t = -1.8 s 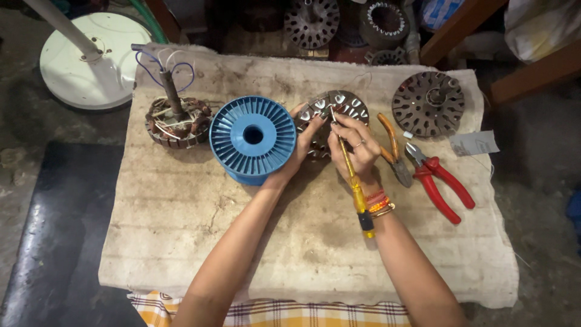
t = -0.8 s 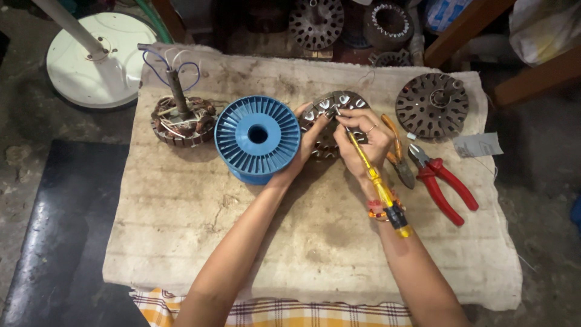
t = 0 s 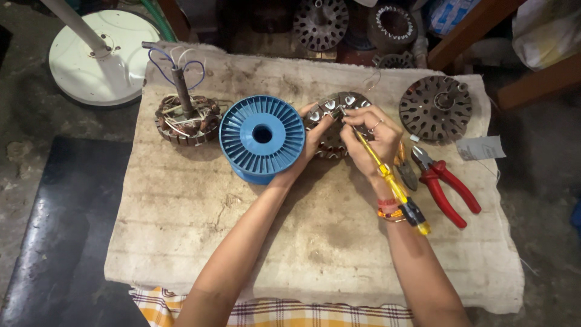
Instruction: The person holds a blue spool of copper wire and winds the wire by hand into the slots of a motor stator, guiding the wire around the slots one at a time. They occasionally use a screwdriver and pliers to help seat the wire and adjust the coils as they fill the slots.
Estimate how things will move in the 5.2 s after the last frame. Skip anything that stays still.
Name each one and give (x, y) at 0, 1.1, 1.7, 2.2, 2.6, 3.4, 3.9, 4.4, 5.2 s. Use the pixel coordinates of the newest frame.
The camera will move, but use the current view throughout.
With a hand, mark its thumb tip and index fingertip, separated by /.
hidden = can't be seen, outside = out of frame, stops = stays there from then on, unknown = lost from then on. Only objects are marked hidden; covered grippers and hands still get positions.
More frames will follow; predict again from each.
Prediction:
yellow-handled screwdriver: (390, 180) (400, 172) (392, 179) stops

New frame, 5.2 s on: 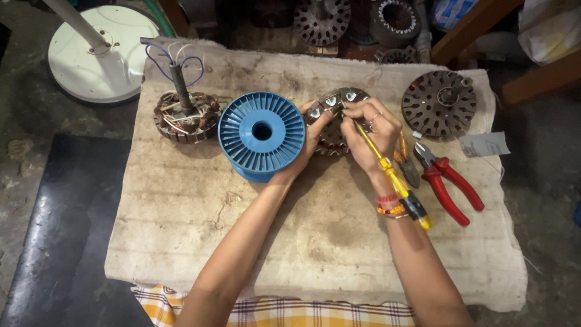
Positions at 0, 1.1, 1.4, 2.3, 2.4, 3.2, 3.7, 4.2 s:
yellow-handled screwdriver: (392, 175) (399, 117) stops
red-handled cutting pliers: (446, 181) (446, 181) (433, 173) (398, 172) (395, 154) (408, 129) (403, 126) (399, 130)
stator with white slot insulation: (338, 122) (342, 122) (343, 123) (348, 124) (349, 123) (358, 122) stops
left hand: (330, 114)/(328, 102) (320, 108)/(323, 108) (322, 109)/(319, 102) (331, 106)/(332, 104) (333, 107)/(332, 102) (346, 105)/(342, 98) stops
right hand: (348, 115)/(349, 111) (418, 141)/(427, 133) (413, 184)/(435, 157) (400, 165)/(379, 161) (392, 155)/(378, 158) (399, 126)/(403, 139) (396, 120)/(412, 130) (393, 123)/(396, 139)

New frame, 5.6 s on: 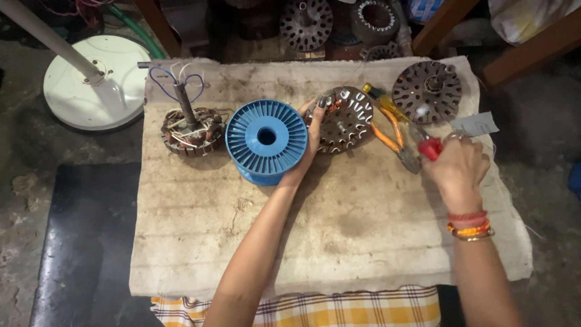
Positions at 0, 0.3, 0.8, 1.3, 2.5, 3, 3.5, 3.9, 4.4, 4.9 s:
red-handled cutting pliers: (434, 152) (446, 164) stops
stator with white slot insulation: (340, 120) (339, 121) (334, 124) (332, 125) (323, 123) stops
thin copper wire: hidden hidden (332, 79) (324, 78) (314, 89) (313, 91) (315, 86) stops
left hand: (321, 107)/(320, 100) (319, 110)/(317, 101) (329, 124)/(314, 105) (324, 119)/(317, 103) (312, 110)/(308, 95) (313, 110)/(307, 96) (314, 113)/(309, 93) (315, 115)/(312, 94) (315, 113)/(310, 94) (314, 116)/(308, 97)
right hand: (424, 156)/(445, 144) (374, 92)/(384, 67) (335, 68)/(329, 65) (327, 73)/(320, 70) (317, 88)/(318, 80) (317, 89)/(317, 82) (318, 82)/(317, 75) (322, 79)/(319, 76) (320, 87)/(316, 80) (324, 82)/(320, 76)

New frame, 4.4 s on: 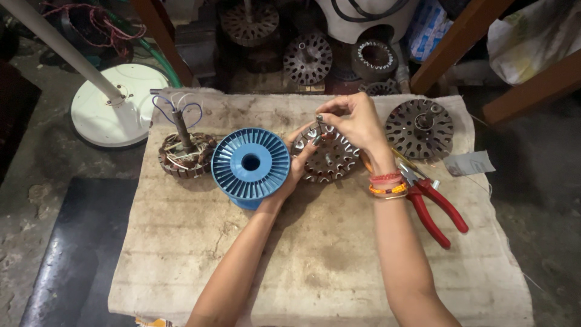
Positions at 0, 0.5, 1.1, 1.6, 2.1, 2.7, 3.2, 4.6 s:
thin copper wire: (318, 116) (320, 114) (354, 99) (340, 116) (328, 99) (321, 102) (338, 95) (338, 105)
right hand: (323, 118)/(319, 112) (326, 114)/(322, 108) (361, 103)/(357, 93) (344, 116)/(343, 111) (332, 95)/(329, 89) (325, 97)/(323, 95) (340, 90)/(339, 88) (341, 101)/(341, 99)

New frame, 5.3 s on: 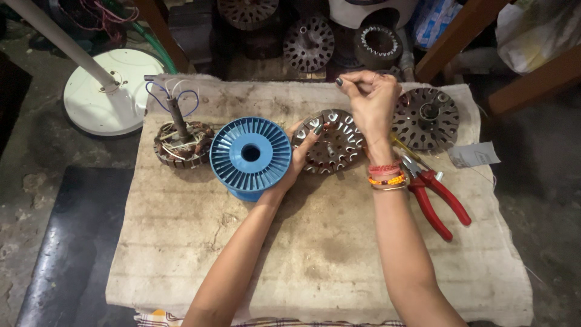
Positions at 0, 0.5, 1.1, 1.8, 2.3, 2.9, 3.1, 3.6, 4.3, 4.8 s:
stator with white slot insulation: (329, 141) (329, 141) (329, 143) (329, 141) (328, 141) (329, 141) (329, 140) (324, 132) (321, 130) (327, 133)
thin copper wire: (337, 86) (324, 87) (315, 103) (354, 88) (338, 114) (344, 110) (342, 109) (329, 94) (321, 89) (311, 79)
left hand: (317, 132)/(312, 121) (317, 132)/(309, 120) (316, 132)/(312, 119) (319, 132)/(314, 121) (318, 132)/(313, 120) (319, 132)/(311, 120) (319, 132)/(317, 122) (318, 118)/(309, 100) (312, 107)/(308, 88) (323, 108)/(317, 87)
right hand: (344, 80)/(341, 75) (330, 82)/(329, 67) (317, 102)/(312, 79) (357, 82)/(362, 60) (343, 123)/(339, 106) (348, 110)/(347, 104) (349, 110)/(347, 105) (330, 92)/(330, 87) (322, 85)/(323, 82) (318, 76)/(316, 71)

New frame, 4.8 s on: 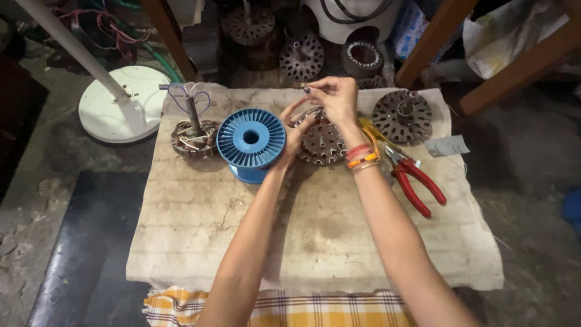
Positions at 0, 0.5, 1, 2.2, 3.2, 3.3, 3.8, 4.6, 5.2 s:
thin copper wire: (305, 90) (322, 98) (320, 102) (340, 97) (313, 109) (313, 108) (332, 101) (334, 111) (319, 95)
left hand: (316, 115)/(311, 96) (321, 129)/(318, 109) (317, 133)/(314, 110) stops
right hand: (311, 87)/(309, 83) (326, 100)/(323, 90) (323, 100)/(322, 99) (345, 95)/(341, 90) (317, 109)/(315, 101) (319, 107)/(317, 99) (337, 100)/(334, 94) (337, 111)/(337, 107) (323, 92)/(319, 90)

